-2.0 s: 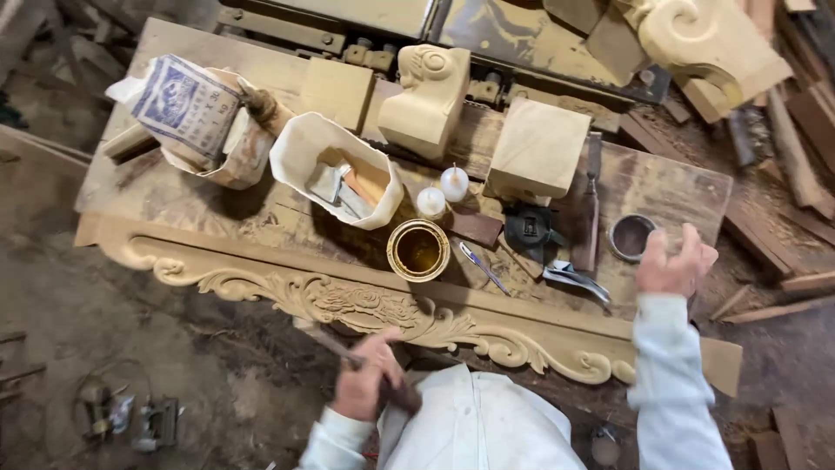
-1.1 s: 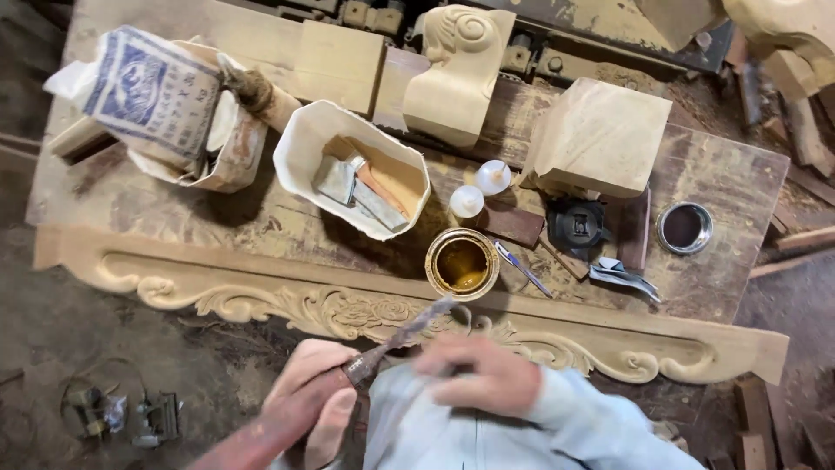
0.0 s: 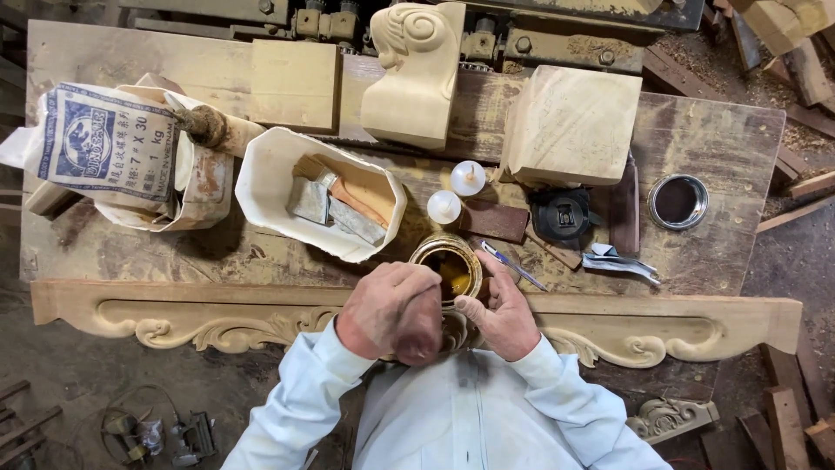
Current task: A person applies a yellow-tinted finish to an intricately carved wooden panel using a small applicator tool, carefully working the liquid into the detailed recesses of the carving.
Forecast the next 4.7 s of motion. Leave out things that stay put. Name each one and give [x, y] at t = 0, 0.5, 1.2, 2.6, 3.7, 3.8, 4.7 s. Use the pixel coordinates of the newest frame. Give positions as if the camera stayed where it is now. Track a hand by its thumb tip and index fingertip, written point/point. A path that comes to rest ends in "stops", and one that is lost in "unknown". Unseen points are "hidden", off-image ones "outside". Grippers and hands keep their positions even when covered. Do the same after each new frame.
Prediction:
chisel with reddish wooden handle: [423, 313] [330, 300] [344, 299] [429, 335] [537, 379] stops
left hand: [432, 303]/[442, 283] [372, 300]/[345, 278] [340, 297]/[343, 294] [415, 334]/[422, 333] [526, 380]/[532, 369] [533, 381]/[536, 367] [532, 378]/[539, 366]
right hand: [457, 295]/[478, 247] [478, 306]/[498, 268] [476, 308]/[460, 277] [728, 350]/[735, 332] [786, 349]/[773, 325] [792, 345]/[775, 343] [764, 367]/[752, 340]

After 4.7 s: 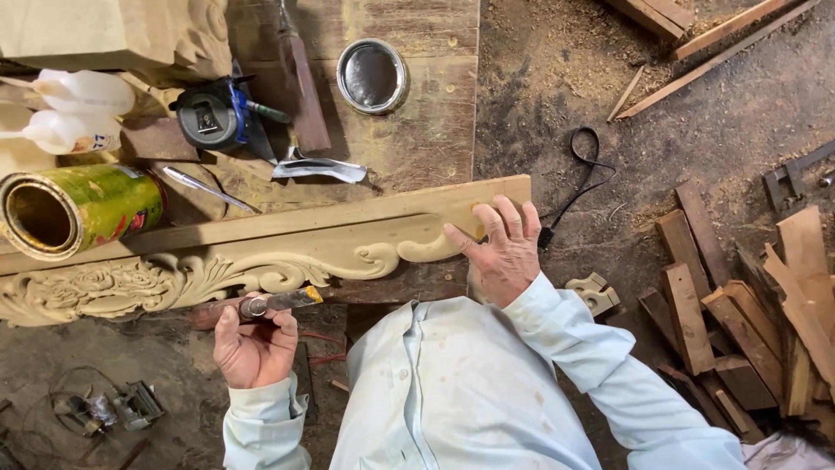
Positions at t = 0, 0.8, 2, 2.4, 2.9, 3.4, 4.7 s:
left hand: [231, 309]/[248, 295] [231, 313]/[250, 304] [233, 316]/[244, 313] [237, 314]/[250, 310] [242, 314]/[262, 297] [240, 319]/[261, 302] [239, 329]/[258, 310]
right hand: [480, 254]/[448, 228] [512, 248]/[484, 227] [498, 254]/[454, 249] [487, 257]/[443, 252] [462, 238]/[435, 231] [466, 243]/[428, 231] [469, 253]/[418, 232]

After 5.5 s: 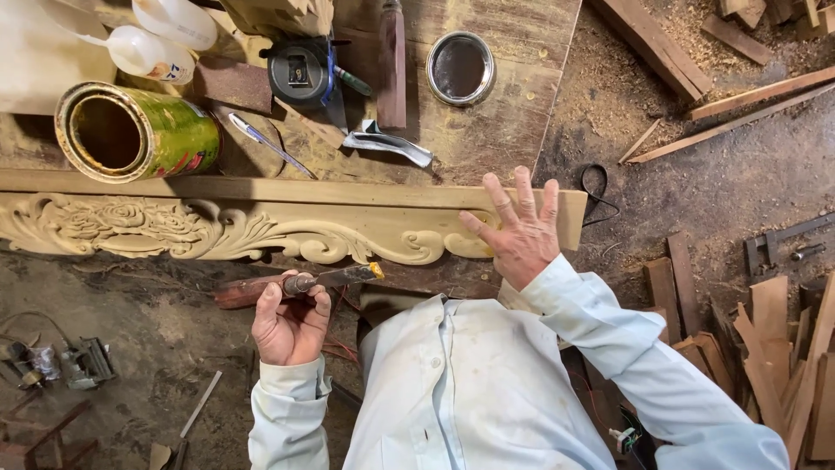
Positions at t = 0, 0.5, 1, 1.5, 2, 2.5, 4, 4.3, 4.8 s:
chisel with reddish wooden handle: [296, 283] [297, 280] [299, 279] [301, 278] [290, 283] [281, 293] [271, 297] [274, 291] [280, 287]
left hand: [272, 291]/[293, 274] [273, 287]/[294, 271] [275, 288]/[296, 271] [277, 285]/[298, 269] [267, 289]/[287, 271] [257, 300]/[277, 281] [250, 305]/[268, 285] [252, 299]/[270, 280] [263, 295]/[276, 277]
right hand: [503, 234]/[461, 217] [517, 237]/[468, 225] [512, 226]/[458, 209] [504, 231]/[449, 219] [474, 235]/[428, 230] [456, 218]/[396, 211] [484, 204]/[416, 192] [475, 203]/[404, 191] [428, 244]/[387, 230]

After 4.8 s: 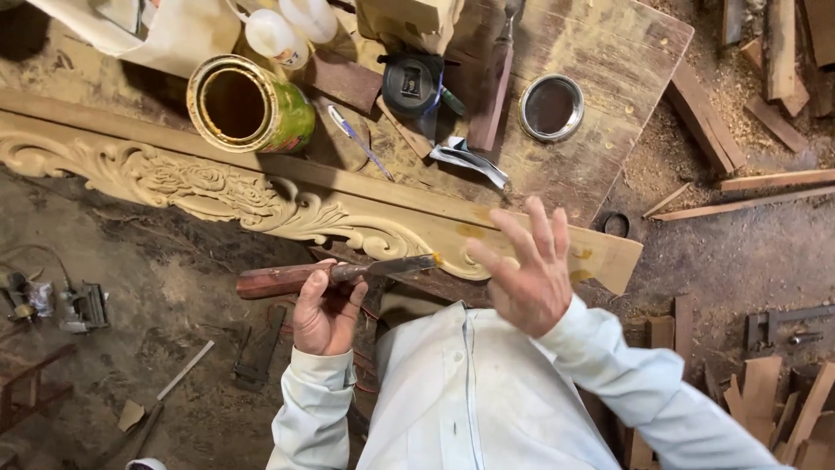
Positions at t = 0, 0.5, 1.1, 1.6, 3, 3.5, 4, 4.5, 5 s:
chisel with reddish wooden handle: [337, 274] [337, 276] [323, 278] [316, 274] [320, 280] [299, 284] stops
left hand: [320, 279]/[334, 263] [323, 277]/[336, 265] [304, 280]/[319, 270] [297, 278]/[313, 267] [307, 281]/[316, 271] [280, 286]/[291, 285] [282, 287]/[292, 285] stops
right hand: [497, 262]/[467, 243] [478, 279]/[445, 282] [463, 237]/[447, 215] [433, 252]/[425, 225] [415, 272]/[395, 248] [423, 265]/[416, 232] [422, 267]/[419, 232] [427, 269]/[430, 236] [415, 264]/[415, 225]

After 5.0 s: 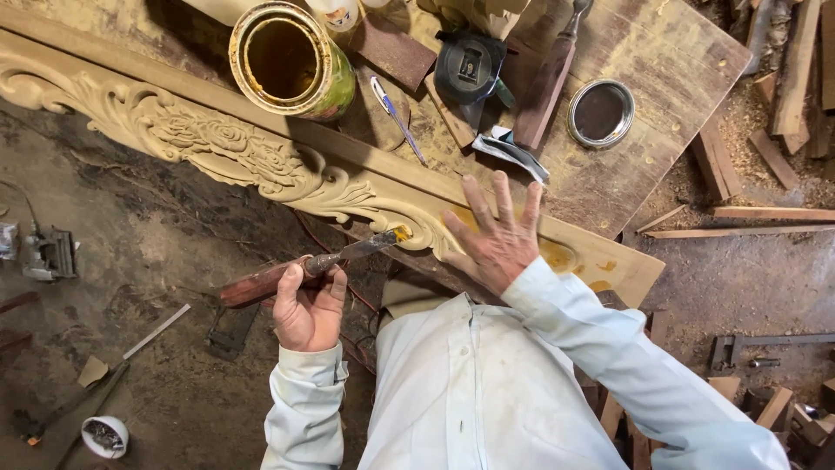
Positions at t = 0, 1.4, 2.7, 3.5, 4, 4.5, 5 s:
chisel with reddish wooden handle: [313, 266] [321, 259] [317, 265] [308, 285] [272, 273] [272, 258] [279, 253]
left hand: [294, 269]/[305, 263] [302, 261]/[312, 257] [297, 269]/[310, 261] [284, 291]/[297, 281] [250, 277]/[265, 264] [252, 258]/[264, 249] [270, 251]/[278, 242]
right hand: [440, 256]/[445, 216] [442, 281]/[435, 240] [449, 295]/[450, 260] [425, 281]/[424, 238] [423, 270]/[416, 233] [407, 264]/[411, 226] [387, 268]/[373, 251]

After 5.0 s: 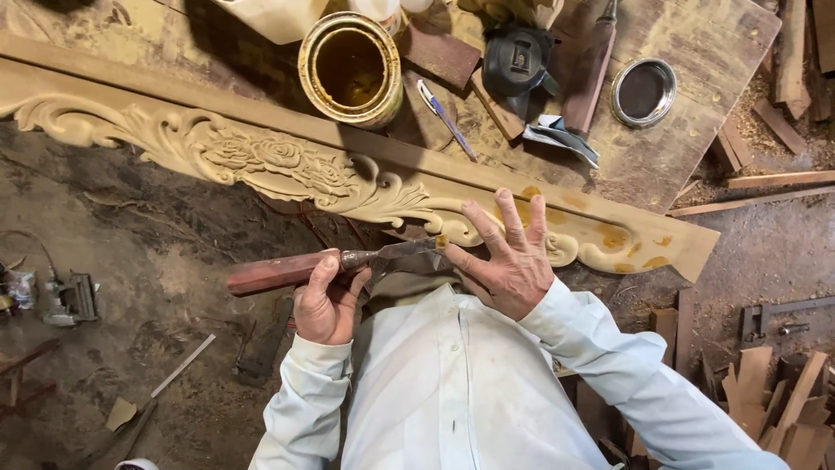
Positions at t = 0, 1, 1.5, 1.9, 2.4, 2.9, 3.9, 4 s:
chisel with reddish wooden handle: [339, 264] [331, 258] [333, 253] [332, 253] [334, 251] [330, 250] [349, 232] [349, 231]
left hand: [331, 262]/[336, 253] [317, 259]/[325, 250] [315, 254]/[323, 245] [316, 255]/[325, 245] [318, 253]/[326, 245] [312, 251]/[324, 243] [331, 230]/[345, 224] [330, 230]/[344, 223]
right hand: [454, 265]/[442, 249] [471, 259]/[473, 228] [468, 262]/[468, 228] [470, 256]/[473, 226] [478, 270]/[484, 233] [510, 264]/[522, 226] [498, 257]/[506, 222] [506, 261]/[511, 224]

